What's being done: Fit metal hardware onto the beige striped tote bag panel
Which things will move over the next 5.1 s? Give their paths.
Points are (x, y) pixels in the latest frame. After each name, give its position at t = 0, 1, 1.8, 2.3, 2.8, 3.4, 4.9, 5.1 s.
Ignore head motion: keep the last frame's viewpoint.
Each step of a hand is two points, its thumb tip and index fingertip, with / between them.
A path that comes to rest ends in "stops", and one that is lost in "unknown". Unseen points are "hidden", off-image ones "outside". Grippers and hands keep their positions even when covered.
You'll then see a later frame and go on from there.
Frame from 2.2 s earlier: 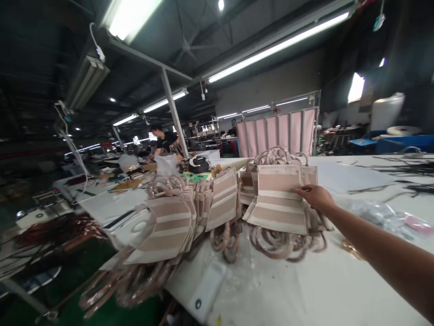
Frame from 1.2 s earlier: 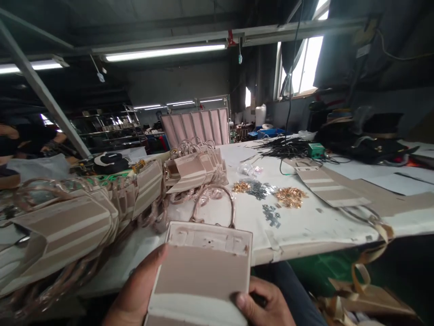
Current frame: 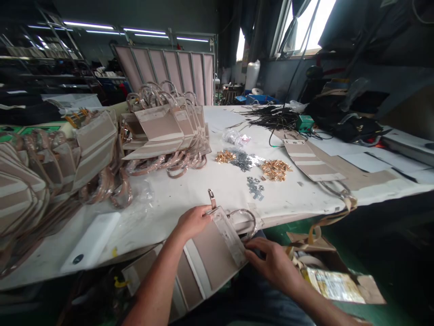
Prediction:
beige striped tote bag panel: (190, 270) (185, 260) (187, 251) (187, 252) (182, 258) (184, 269) (184, 261) (187, 264)
small metal hand tool: hidden hidden hidden hidden hidden (248, 228) (287, 205) (287, 203)
small silver metal washer: hidden hidden hidden hidden (260, 194) (214, 212) (218, 213) (218, 213)
right hand: (243, 246)/(241, 248) (223, 222)/(219, 215) (222, 222)/(217, 211) (262, 195)/(263, 192) (262, 197)/(261, 195) (219, 211)/(220, 211) (261, 187)/(259, 184) (263, 186)/(262, 186)

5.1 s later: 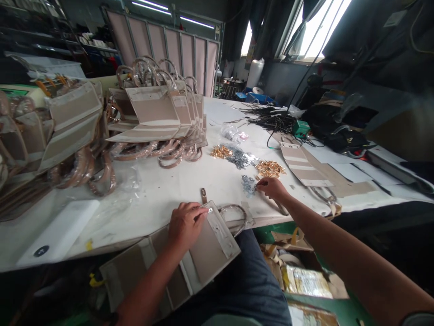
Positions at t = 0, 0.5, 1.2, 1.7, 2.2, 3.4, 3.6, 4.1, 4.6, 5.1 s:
beige striped tote bag panel: (173, 263) (173, 264) (170, 265) (175, 265) (177, 256) (180, 272) stops
small metal hand tool: (279, 206) hidden hidden (216, 198) (213, 195) (200, 197) (209, 193) (208, 199) (218, 194) (214, 199)
small silver metal washer: (256, 187) (215, 226) (217, 229) stops
left hand: (203, 212)/(208, 211) (205, 213)/(209, 211) (205, 214)/(209, 212) (204, 213)/(208, 211) (204, 213)/(207, 211) (201, 209)/(197, 215) stops
right hand: (258, 186)/(257, 186) (219, 226)/(214, 229) (219, 225)/(217, 226) (220, 171)/(221, 184) (217, 170)/(223, 185) (182, 194)/(199, 207) (198, 180)/(209, 197) (198, 186)/(210, 202) (208, 182)/(216, 198) (204, 189)/(211, 203)

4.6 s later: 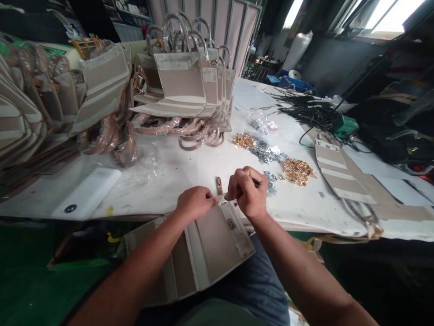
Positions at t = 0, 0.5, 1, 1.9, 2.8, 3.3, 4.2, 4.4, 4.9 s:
beige striped tote bag panel: (190, 254) (189, 256) (180, 247) (186, 247) (182, 249) (182, 253) (175, 275) (169, 307) hidden
small metal hand tool: (243, 189) (236, 193) (232, 186) (256, 217) (238, 213) (243, 213) (284, 313) hidden hidden
small silver metal washer: (231, 223) (231, 223) (231, 223) (231, 223) (231, 223) (231, 223) (228, 223) (217, 222) hidden
left hand: (218, 198)/(211, 203) (218, 198)/(212, 202) (235, 268)/(235, 234) (233, 263)/(236, 231) (227, 263)/(235, 232) (227, 262)/(235, 232) (219, 267)/(234, 249) (202, 287)/(217, 265) unknown
right hand: (234, 173)/(238, 193) (226, 180)/(232, 197) (223, 179)/(228, 195) (271, 190)/(270, 203) (220, 203)/(231, 221) (228, 203)/(238, 223) (281, 259)/(267, 265) outside/(244, 247) unknown

